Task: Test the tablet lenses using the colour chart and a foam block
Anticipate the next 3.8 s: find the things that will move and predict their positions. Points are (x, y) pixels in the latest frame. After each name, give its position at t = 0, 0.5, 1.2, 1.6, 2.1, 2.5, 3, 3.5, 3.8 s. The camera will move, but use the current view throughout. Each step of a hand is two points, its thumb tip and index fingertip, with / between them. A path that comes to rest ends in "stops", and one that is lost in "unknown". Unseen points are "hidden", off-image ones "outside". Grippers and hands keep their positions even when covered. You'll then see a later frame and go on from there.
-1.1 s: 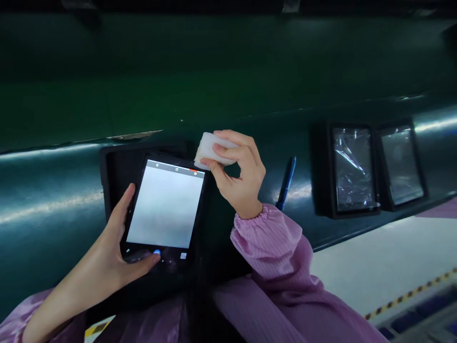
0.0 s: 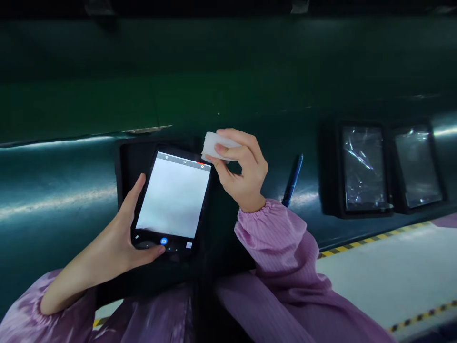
black tablet with lit screen: (174, 204) (173, 202) (172, 202) (172, 202) (174, 202) (173, 201) (172, 204) (153, 199) (168, 209)
white foam block: (220, 148) (214, 156) (215, 156) (219, 157) (243, 140) (243, 139) (243, 137) (246, 135) (248, 135)
left hand: (164, 234)/(141, 174) (165, 235)/(140, 174) (163, 241)/(138, 174) (164, 240)/(140, 175) (163, 240)/(140, 175) (164, 239)/(139, 175) (143, 203)/(137, 173) (116, 196)/(110, 172) (128, 210)/(127, 183)
right hand: (212, 152)/(212, 154) (211, 156)/(208, 163) (211, 158)/(209, 163) (213, 160)/(218, 161) (233, 145)/(247, 130) (236, 148)/(249, 129) (237, 149)/(250, 127) (240, 151)/(254, 126) (241, 150)/(254, 125)

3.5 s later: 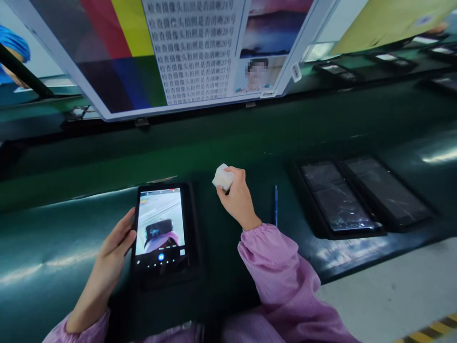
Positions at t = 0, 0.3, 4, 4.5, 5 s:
black tablet with lit screen: (161, 230) (149, 229) stops
white foam block: (223, 177) (224, 177) (205, 203) (216, 203) (213, 193)
left hand: (138, 224)/(133, 210) (145, 234)/(145, 217) unknown
right hand: (222, 188)/(225, 171) (222, 187)/(226, 171) (220, 198)/(218, 196) (226, 196)/(218, 195) (226, 185)/(219, 187)

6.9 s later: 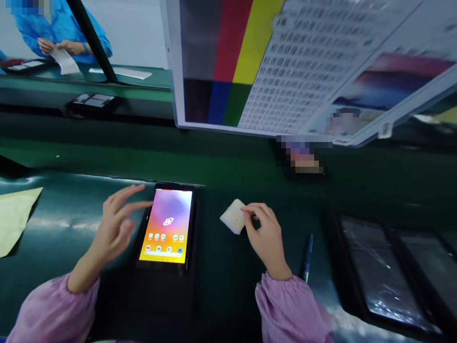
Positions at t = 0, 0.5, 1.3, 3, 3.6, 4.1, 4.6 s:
black tablet with lit screen: (166, 229) (166, 229) (166, 229) (146, 235) (149, 234) (160, 235) (210, 207)
left hand: (135, 213)/(151, 202) (146, 184)/(156, 179) (139, 193)/(146, 178) (81, 224)/(110, 203) (94, 214)/(124, 205) (119, 191)/(137, 192) (111, 137)/(166, 126)
right hand: (247, 211)/(242, 212) (252, 213)/(248, 212) (200, 235)/(196, 214) unknown

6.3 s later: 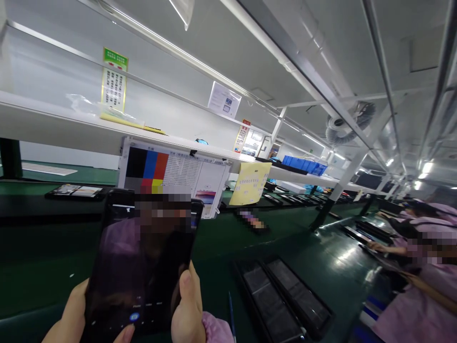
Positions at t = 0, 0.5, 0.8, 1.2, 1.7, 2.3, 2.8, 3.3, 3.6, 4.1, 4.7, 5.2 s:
black tablet with lit screen: (143, 270) (143, 270) (145, 261) (151, 250) (154, 245) (157, 238) (159, 235) (103, 318) outside outside outside outside
white foam block: (162, 297) (162, 297) (162, 297) (162, 297) (162, 297) (162, 297) (162, 297) (162, 297) (158, 301) (151, 313) (127, 304) (128, 306)
right hand: (187, 267)/(173, 252) (188, 267)/(176, 253) (185, 266)/(172, 254) (185, 264)/(169, 252) (185, 259)/(163, 250) (185, 262)/(162, 249) (185, 259)/(163, 249) (152, 285)/(125, 298) (159, 281)/(156, 274) (143, 321)/(158, 284) (133, 302)/(132, 283) (132, 302)/(125, 298)

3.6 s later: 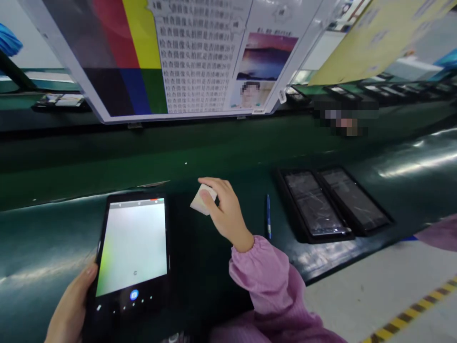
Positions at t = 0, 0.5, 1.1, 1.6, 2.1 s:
black tablet with lit screen: (148, 241) (149, 270) (151, 261) stops
white foam block: (204, 198) (201, 201) (176, 196) stops
right hand: (199, 191)/(196, 183) (192, 212)/(201, 188) (178, 202)/(172, 189) (178, 202)/(169, 200) (177, 202)/(168, 200)

